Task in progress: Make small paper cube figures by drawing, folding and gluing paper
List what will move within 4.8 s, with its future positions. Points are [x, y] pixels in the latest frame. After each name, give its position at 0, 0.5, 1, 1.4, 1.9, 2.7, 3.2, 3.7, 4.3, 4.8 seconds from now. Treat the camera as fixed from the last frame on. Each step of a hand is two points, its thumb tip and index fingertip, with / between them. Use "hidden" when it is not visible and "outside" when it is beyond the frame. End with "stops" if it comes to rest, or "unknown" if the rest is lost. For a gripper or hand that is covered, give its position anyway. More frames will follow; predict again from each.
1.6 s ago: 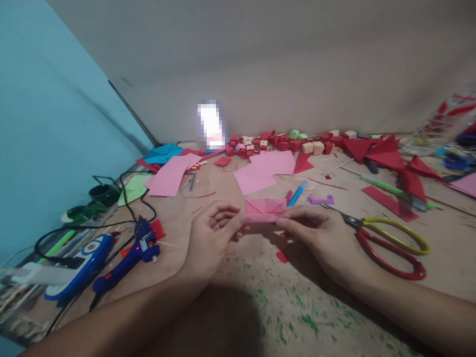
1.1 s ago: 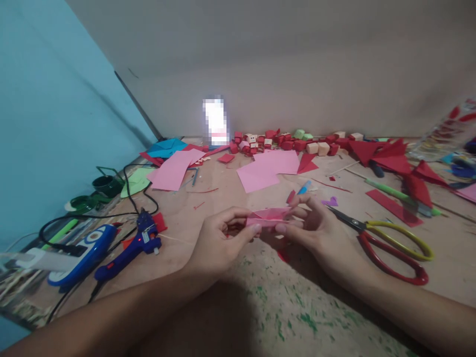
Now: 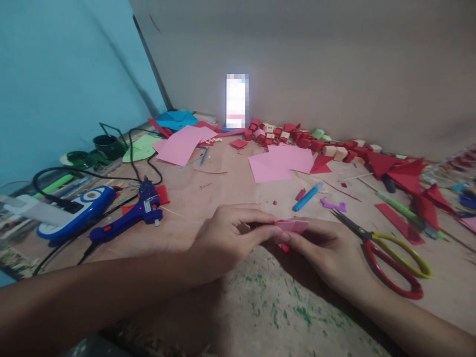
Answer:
small folded pink paper: [290, 227] [287, 230] [286, 235] [283, 242] [282, 247] [290, 234] [296, 232] [299, 229] [300, 235] [298, 240]
left hand: [282, 229]/[287, 229] [280, 225]/[288, 229] [280, 227]/[285, 232] [284, 231]/[286, 238] [280, 233]/[281, 241] [280, 238]/[273, 252] [283, 239]/[268, 257] [281, 237]/[270, 253] [283, 242]/[271, 259] [285, 245]/[275, 261]
right hand: [277, 232]/[269, 231] [276, 234]/[269, 233] [278, 233]/[277, 250] [279, 233]/[277, 239] [281, 225]/[280, 238] [293, 215]/[293, 228] [303, 208]/[297, 218] [311, 208]/[308, 223] [299, 230]/[296, 236] [293, 232]/[297, 248]

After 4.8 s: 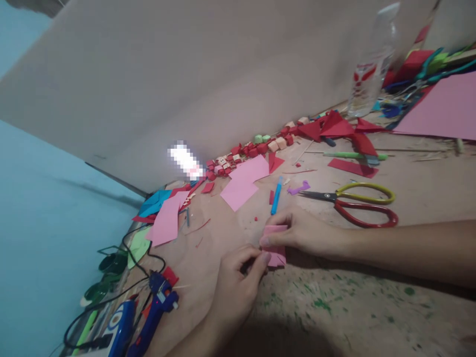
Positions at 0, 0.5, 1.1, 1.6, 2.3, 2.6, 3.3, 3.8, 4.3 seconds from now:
small folded pink paper: [274, 246] [268, 252] [265, 254] [263, 247] [269, 244] [271, 233] [273, 249] [265, 244] [265, 246]
left hand: [269, 256]/[273, 274] [262, 255]/[266, 275] [269, 263]/[255, 258] [256, 254]/[242, 230] [252, 251]/[252, 244] [262, 254]/[262, 248] [259, 247]/[257, 246] [255, 246]/[250, 244] [246, 244]/[250, 244]
right hand: [259, 246]/[273, 255] [255, 236]/[275, 251] [254, 251]/[267, 266] [258, 239]/[261, 249] [259, 234]/[267, 243] [260, 229]/[268, 238] [262, 249]/[260, 247] [260, 244]/[256, 251] [261, 244]/[249, 245]

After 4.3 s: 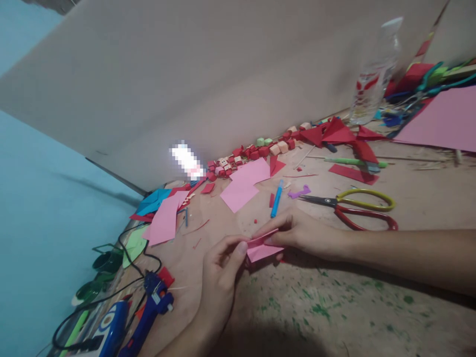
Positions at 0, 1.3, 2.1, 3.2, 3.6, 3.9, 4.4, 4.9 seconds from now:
small folded pink paper: [264, 246] [254, 242] [255, 243] [255, 245] [257, 248] [257, 249] [254, 246] [253, 242]
left hand: [246, 243]/[249, 243] [243, 236]/[241, 233] [241, 234]/[248, 240] [248, 240]/[248, 235] [250, 241]/[249, 235] [249, 241]/[249, 236] [249, 239]/[249, 237] [242, 234]/[250, 236]
right hand: [261, 244]/[248, 244] [260, 236]/[249, 232] [257, 235]/[252, 246] [257, 239]/[250, 235] [255, 242]/[253, 243] [253, 232]/[264, 246] [256, 231]/[260, 242] [253, 234]/[251, 239]

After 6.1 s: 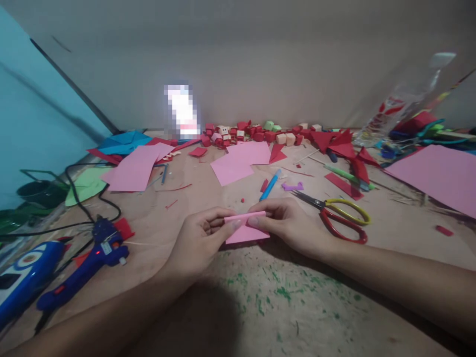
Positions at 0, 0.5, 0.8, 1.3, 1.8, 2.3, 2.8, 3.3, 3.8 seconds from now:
left hand: [248, 225]/[245, 220] [245, 214]/[245, 218] [245, 216]/[243, 217] [241, 213]/[241, 216] [242, 215]/[238, 220] [234, 213]/[233, 214] [232, 211]/[233, 215] [235, 213]/[234, 221] [237, 211]/[234, 219]
right hand: [245, 221]/[245, 223] [248, 211]/[255, 230] [249, 211]/[251, 227] [249, 211]/[243, 219] [248, 214]/[248, 222] [251, 210]/[250, 220] [250, 211]/[249, 221] [250, 215]/[248, 224] [258, 207]/[253, 215]

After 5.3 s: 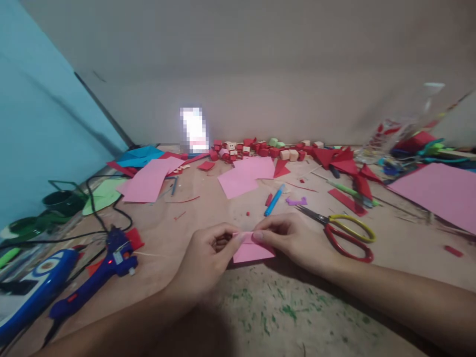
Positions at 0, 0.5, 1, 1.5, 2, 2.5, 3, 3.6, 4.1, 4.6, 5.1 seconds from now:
small folded pink paper: [251, 248] [251, 259] [253, 259] [256, 239] [248, 235] [254, 235] [257, 234] [255, 238] [256, 232] [263, 229] [260, 232]
left hand: [248, 234]/[250, 241] [252, 244]/[251, 255] [251, 243]/[252, 247] [250, 236]/[250, 228] [248, 237]/[250, 222] [245, 233]/[246, 217] [246, 235]/[245, 217] [245, 230]/[229, 225] [241, 239]/[245, 237] [254, 251]/[256, 237] [252, 239]/[255, 244]
right hand: [253, 233]/[255, 243] [251, 244]/[253, 256] [253, 240]/[253, 251] [258, 227]/[252, 232] [252, 239]/[241, 225] [259, 218]/[251, 225] [259, 217]/[251, 220] [254, 232]/[251, 224] [260, 219]/[258, 223] [261, 216]/[258, 225] [262, 219]/[254, 223]

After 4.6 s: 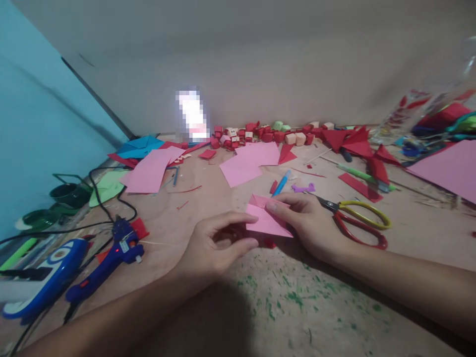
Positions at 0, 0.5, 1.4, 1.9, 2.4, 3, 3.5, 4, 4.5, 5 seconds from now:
small folded pink paper: [266, 217] [263, 220] [253, 214] [253, 218] [252, 219] [255, 210] [256, 210] [247, 208] stops
left hand: [257, 240]/[259, 225] [255, 227]/[258, 233] [246, 214]/[237, 205] [246, 218]/[242, 219] [245, 217]/[242, 220] [242, 214]/[235, 214] [243, 213]/[241, 214] [240, 210]/[239, 212] [238, 210]/[235, 214] [240, 213]/[238, 217]
right hand: [264, 204]/[262, 214] [265, 207]/[257, 211] [259, 220]/[250, 218] [255, 223]/[250, 222] [253, 224]/[247, 222] [263, 210]/[256, 212] [264, 210]/[257, 212] [260, 215]/[259, 211] [263, 213]/[270, 214] [261, 212]/[268, 218]

